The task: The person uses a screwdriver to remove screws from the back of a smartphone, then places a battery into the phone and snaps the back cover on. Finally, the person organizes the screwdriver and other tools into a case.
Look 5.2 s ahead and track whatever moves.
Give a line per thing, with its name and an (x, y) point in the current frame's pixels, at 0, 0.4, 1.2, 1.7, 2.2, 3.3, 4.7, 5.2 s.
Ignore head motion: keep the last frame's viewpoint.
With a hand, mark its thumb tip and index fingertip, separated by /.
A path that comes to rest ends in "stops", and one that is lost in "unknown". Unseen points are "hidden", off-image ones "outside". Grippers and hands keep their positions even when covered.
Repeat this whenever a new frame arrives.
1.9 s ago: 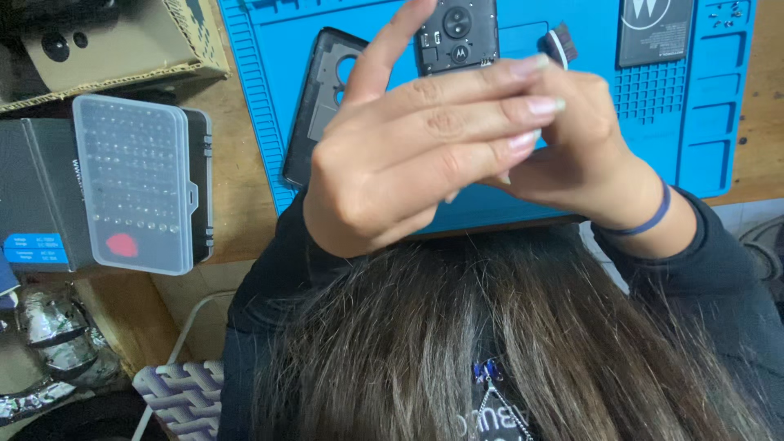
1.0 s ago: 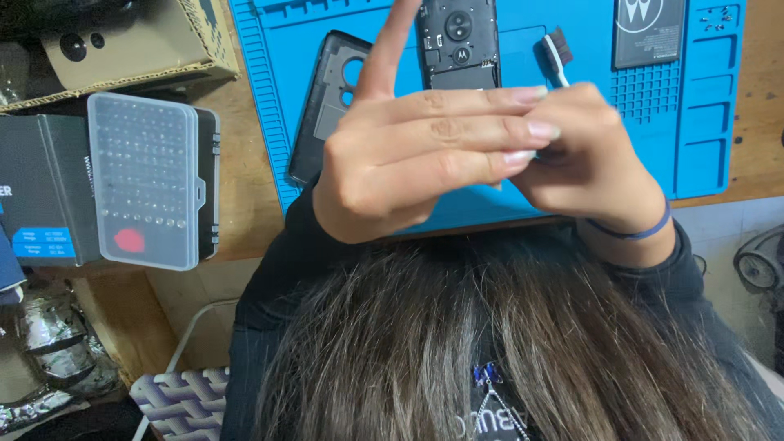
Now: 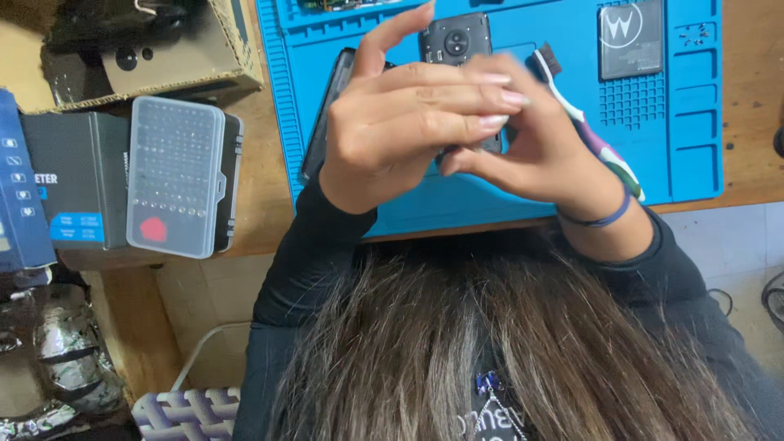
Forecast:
red and black screwdriver: hidden hidden hidden hidden hidden outside (565, 5) (556, 23)
small red magnetizer block: hidden outside outside outside outside outside (494, 36) (491, 48)
left hand: (465, 138)/(503, 125) (444, 122)/(490, 131) (481, 118)/(506, 129) (458, 118)/(492, 121) (441, 107)/(490, 125) outside (486, 13)/outside (482, 30)/(496, 10)
right hand: (444, 165)/(457, 85) (468, 136)/(458, 153) (449, 148)/(504, 120) (442, 159)/(462, 113) (448, 129)/(462, 139) (504, 12)/outside (502, 53)/outside (502, 62)/(499, 12)

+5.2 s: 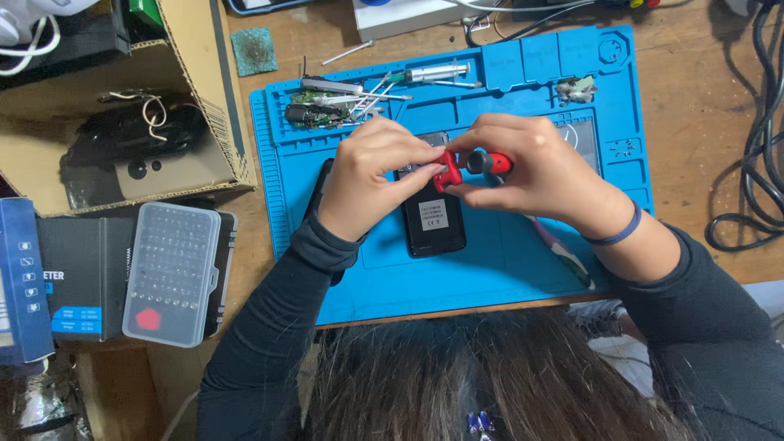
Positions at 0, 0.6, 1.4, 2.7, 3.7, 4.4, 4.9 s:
red and black screwdriver: (492, 163) (493, 163) (503, 160) (516, 146) (508, 148) (501, 152) (473, 89)
small red magnetizer block: (446, 172) (445, 174) (447, 174) (449, 171) (448, 170) (442, 170) (442, 110)
left hand: (435, 164)/(444, 152) (435, 165)/(437, 156) (432, 167)/(440, 157) (428, 159)/(438, 155) (430, 160)/(437, 153) (428, 155)/(432, 151) (400, 127)/(399, 136)
right hand: (453, 188)/(447, 153) (446, 192)/(436, 156) (448, 192)/(441, 153) (460, 190)/(451, 150) (453, 189)/(447, 152) (453, 189)/(444, 150) (444, 137)/(453, 93)

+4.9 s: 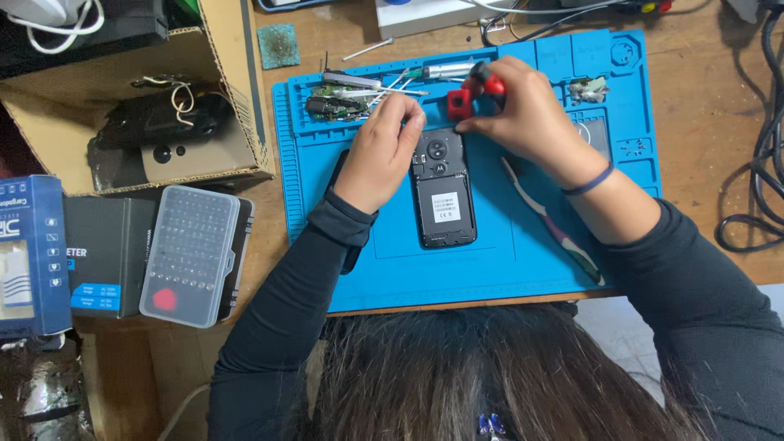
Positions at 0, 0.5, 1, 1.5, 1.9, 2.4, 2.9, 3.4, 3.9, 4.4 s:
red and black screwdriver: (490, 83) (666, 189) (615, 224) (610, 217) (608, 210) (613, 220) (627, 278) (546, 282) (526, 276) (520, 274)
left hand: (420, 116)/(418, 125) (457, 150)/(470, 149) (474, 175)/(476, 184) (479, 174)/(477, 185) (479, 173)/(477, 184) (476, 177)/(479, 177) (432, 120)/(437, 125) (445, 251)/(446, 247) (437, 246)/(437, 248) (438, 244)/(437, 248)
right hand: (460, 130)/(470, 88) (761, 201)/(668, 161) (717, 263)/(602, 219) (710, 256)/(595, 211) (655, 206)/(587, 202) (591, 231)/(579, 196) (651, 294)/(601, 249) (572, 334)/(571, 287) (543, 323)/(544, 280) (535, 316)/(538, 277)

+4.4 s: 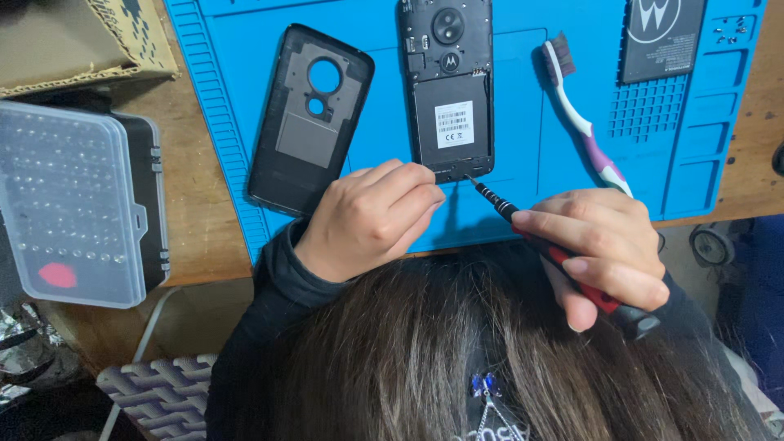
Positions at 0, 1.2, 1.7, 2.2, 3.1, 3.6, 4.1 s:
left hand: (436, 193)/(434, 199) (576, 276)/(600, 249) (554, 264)/(587, 234) (553, 282)/(580, 222) (513, 246)/(567, 222) (511, 223)/(560, 208) (540, 288)/(577, 221)
right hand: (586, 331)/(589, 266) (526, 237)/(573, 185) (527, 197)/(510, 183) (495, 248)/(552, 174) (501, 183)/(512, 171) (473, 218)/(548, 166) (467, 242)/(557, 154)

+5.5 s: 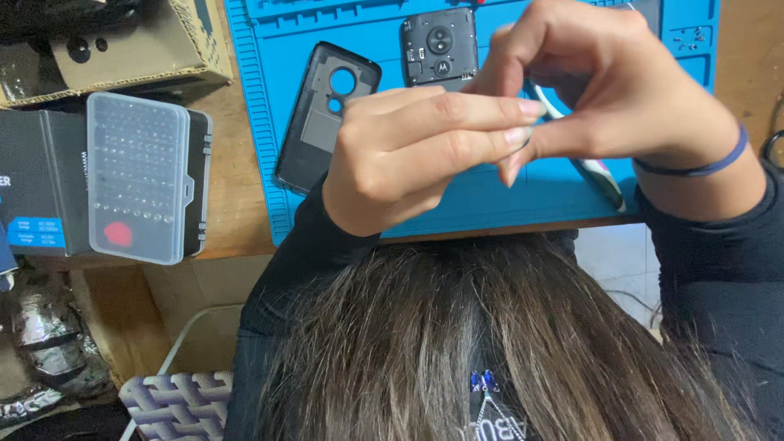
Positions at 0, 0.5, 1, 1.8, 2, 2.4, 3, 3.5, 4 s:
red and black screwdriver: hidden hidden hidden hidden hidden hidden hidden (540, 120) (532, 8)
left hand: (487, 136)/(528, 138) (496, 159)/(533, 143) (471, 156)/(511, 145) (483, 165)/(516, 168) (497, 162)/(510, 159) (498, 163)/(506, 155) (483, 156)/(496, 156) (492, 142)/(502, 2) (445, 10)/outside
right hand: (499, 167)/(513, 104) (473, 164)/(525, 134) (457, 178)/(512, 128) (495, 142)/(501, 147) (478, 151)/(525, 143) (503, 152)/(487, 145) (486, 149)/(480, 97) (485, 156)/(483, 143) (483, 16)/outside

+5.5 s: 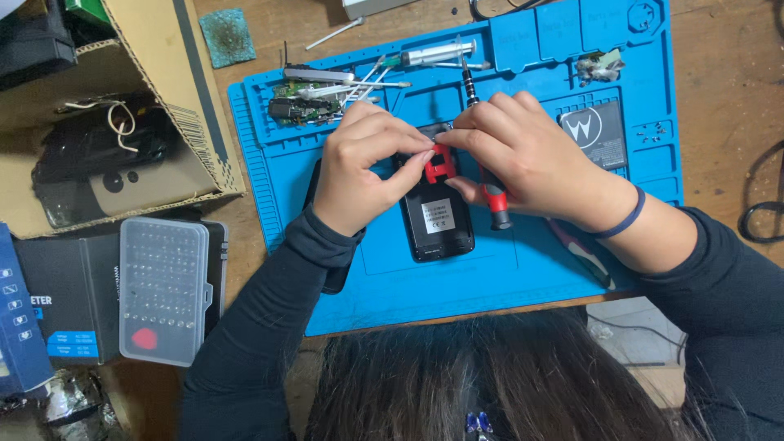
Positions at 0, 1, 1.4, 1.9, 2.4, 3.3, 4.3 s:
red and black screwdriver: (490, 178) (484, 192) (494, 152) (511, 127) (728, 231) (568, 280) (565, 284)
small red magnetizer block: (439, 163) (437, 166) (442, 121) (458, 91) stops
left hand: (430, 153)/(434, 150) (428, 151)/(433, 150) (383, 114)/(390, 123) (410, 135)/(411, 145) (424, 209)/(414, 217) (429, 234)/(425, 236) (434, 236)/(427, 235)
right hand: (446, 179)/(440, 139) (446, 180)/(436, 143) (457, 140)/(444, 97) (481, 111)/(472, 64) (687, 241)/(782, 212) (621, 321)/(649, 280) (613, 322)/(632, 287)

